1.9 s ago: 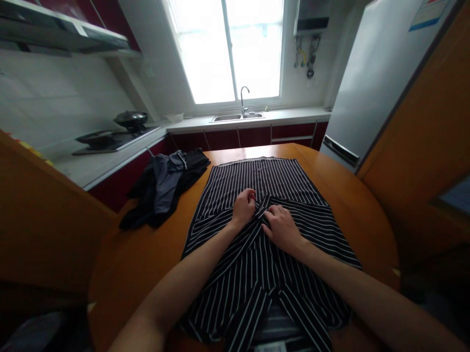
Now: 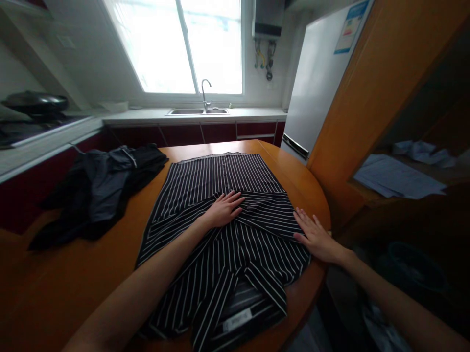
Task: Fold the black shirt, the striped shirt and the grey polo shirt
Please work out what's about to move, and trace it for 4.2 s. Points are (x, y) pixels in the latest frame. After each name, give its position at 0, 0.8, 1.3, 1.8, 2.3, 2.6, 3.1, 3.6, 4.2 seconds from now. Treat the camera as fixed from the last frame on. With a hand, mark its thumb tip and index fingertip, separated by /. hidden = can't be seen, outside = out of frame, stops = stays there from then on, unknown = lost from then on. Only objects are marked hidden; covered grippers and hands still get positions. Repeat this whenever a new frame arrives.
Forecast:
left hand: (242, 209)/(246, 199) (242, 212)/(246, 200) (243, 213)/(247, 201) (243, 211)/(246, 200) (242, 210)/(246, 199) (242, 210)/(246, 200) (232, 196)/(235, 188) (207, 186)/(212, 174) (189, 228)/(192, 213)
right hand: (296, 228)/(294, 210) (281, 199)/(289, 190) (275, 195)/(281, 187) (299, 179)/(295, 181) (291, 181)/(288, 179) (270, 196)/(269, 186) (278, 188)/(278, 183) stops

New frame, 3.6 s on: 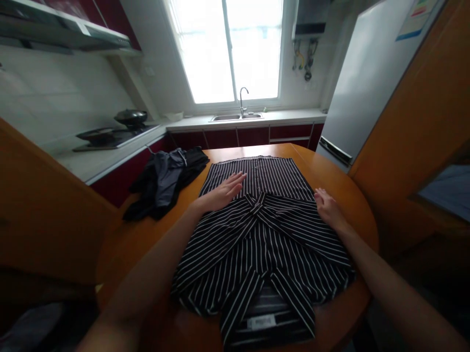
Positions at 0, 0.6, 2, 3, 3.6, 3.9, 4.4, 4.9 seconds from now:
left hand: (242, 186)/(246, 175) (223, 222)/(227, 208) (227, 240)/(233, 223) (214, 267)/(223, 245) outside/(253, 303) outside/(251, 305) (230, 313)/(243, 303) (237, 265)/(225, 277)
right hand: (316, 194)/(315, 190) (315, 196)/(314, 191) (319, 192)/(318, 187) (314, 236)/(308, 222) (320, 340)/(287, 290) (317, 322)/(288, 297) (310, 311)/(298, 308) (298, 261)/(291, 255)

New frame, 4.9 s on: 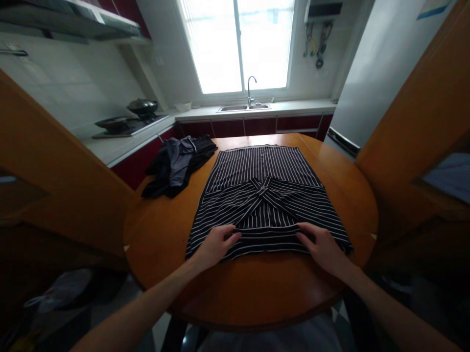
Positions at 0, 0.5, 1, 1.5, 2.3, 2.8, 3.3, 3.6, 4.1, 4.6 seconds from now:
left hand: (242, 234)/(231, 243) (243, 227)/(244, 219) (241, 226)/(248, 215) (259, 253)/(263, 226) (267, 261)/(269, 230) (246, 230)/(245, 214) (242, 241)/(243, 218) (232, 270)/(249, 267) (232, 278)/(262, 256) (247, 245)/(253, 248)
right hand: (297, 233)/(291, 229) (297, 229)/(294, 219) (294, 231)/(286, 224) (272, 258)/(265, 234) (277, 268)/(265, 245) (291, 229)/(291, 220) (300, 251)/(293, 247) (311, 271)/(292, 262) (302, 274)/(284, 260) (292, 243)/(289, 247)

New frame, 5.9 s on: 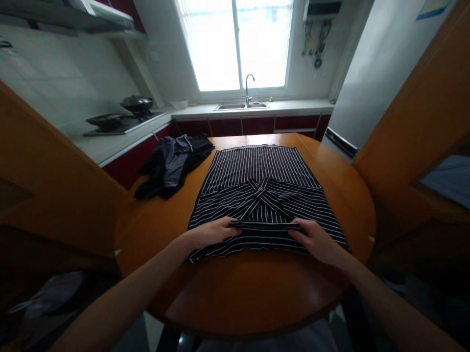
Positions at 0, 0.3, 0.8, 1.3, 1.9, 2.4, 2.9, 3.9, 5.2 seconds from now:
left hand: (244, 231)/(245, 231) (245, 225)/(243, 228) (241, 220)/(238, 212) (259, 260)/(268, 230) (257, 229)/(261, 212) (243, 232)/(247, 212) (199, 237)/(203, 215) (255, 243)/(261, 221) (195, 222)/(206, 209)
right hand: (288, 231)/(291, 238) (286, 220)/(287, 220) (288, 216)/(286, 207) (274, 247)/(263, 226) (267, 233)/(262, 213) (285, 235)/(284, 213) (325, 243)/(329, 216) (264, 239)/(265, 215) (298, 233)/(294, 212)

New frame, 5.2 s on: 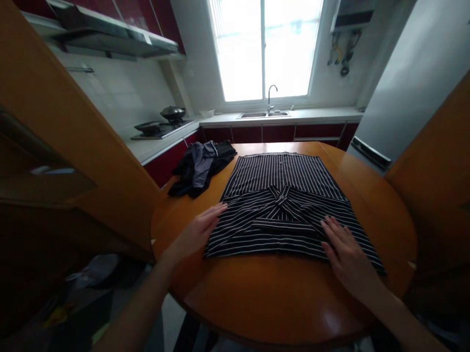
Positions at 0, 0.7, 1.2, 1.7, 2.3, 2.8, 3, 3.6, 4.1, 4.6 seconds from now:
left hand: (222, 220)/(231, 209) (211, 258)/(222, 250) (267, 251)/(276, 243) (280, 248)/(291, 236) (259, 248)/(261, 223) (222, 256)/(232, 233) (212, 254)/(225, 237) (207, 251)/(221, 243) (208, 251)/(221, 249) (211, 221)/(217, 219)
right hand: (323, 244)/(318, 221) (373, 275)/(358, 252) (314, 256)/(308, 257) (301, 249)/(294, 233) (311, 257)/(311, 229) (354, 265)/(348, 238) (369, 266)/(356, 243) (385, 267)/(367, 250) (383, 268)/(362, 257) (379, 230)/(368, 225)

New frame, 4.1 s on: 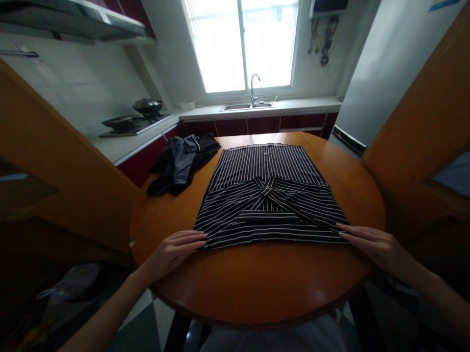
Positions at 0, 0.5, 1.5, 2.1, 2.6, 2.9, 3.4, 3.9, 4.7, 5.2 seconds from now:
black shirt with white stripes: (269, 193) (268, 186) (263, 171) (263, 171) (264, 170) (264, 170) (264, 170) (264, 170) (259, 193) (260, 205)
left hand: (193, 248)/(206, 244) (193, 217)/(200, 215) (222, 163)/(221, 170) (223, 164)/(222, 168) (235, 162)/(234, 159) (265, 175)/(266, 167) (233, 175)/(230, 169) (218, 196)/(226, 186) (188, 235)/(206, 223) (204, 193)/(203, 195)
right hand: (358, 244)/(340, 236) (353, 210)/(344, 207) (305, 161)/(305, 165) (303, 161)/(303, 164) (294, 156)/(295, 156) (264, 174)/(262, 167) (297, 172)/(301, 166) (300, 194)/(289, 182) (334, 219)/(312, 208) (308, 181)/(304, 180)

